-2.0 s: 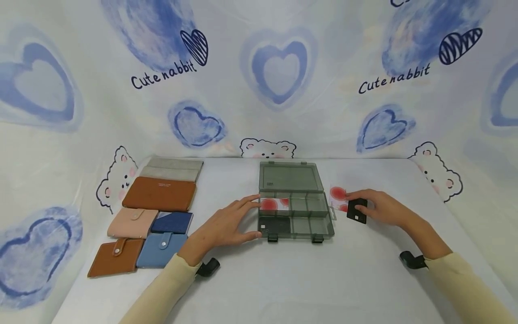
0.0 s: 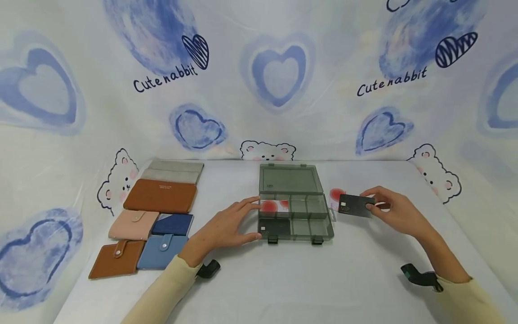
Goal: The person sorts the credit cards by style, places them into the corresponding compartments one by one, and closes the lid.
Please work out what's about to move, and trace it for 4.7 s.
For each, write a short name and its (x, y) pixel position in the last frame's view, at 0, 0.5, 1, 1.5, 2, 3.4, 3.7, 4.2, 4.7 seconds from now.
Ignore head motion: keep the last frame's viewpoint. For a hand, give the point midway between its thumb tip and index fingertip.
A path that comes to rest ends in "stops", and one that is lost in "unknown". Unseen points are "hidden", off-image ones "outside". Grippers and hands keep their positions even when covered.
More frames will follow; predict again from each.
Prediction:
black credit card: (356, 205) (302, 214) (278, 226) stops
red and white credit card: (336, 199) (336, 199) (336, 199) (336, 199) (336, 199) (351, 208) (350, 196) (294, 197) (274, 205)
right hand: (365, 204) (310, 212) (281, 227) (284, 226) (327, 183) (357, 210) (356, 196) (299, 195) (278, 204)

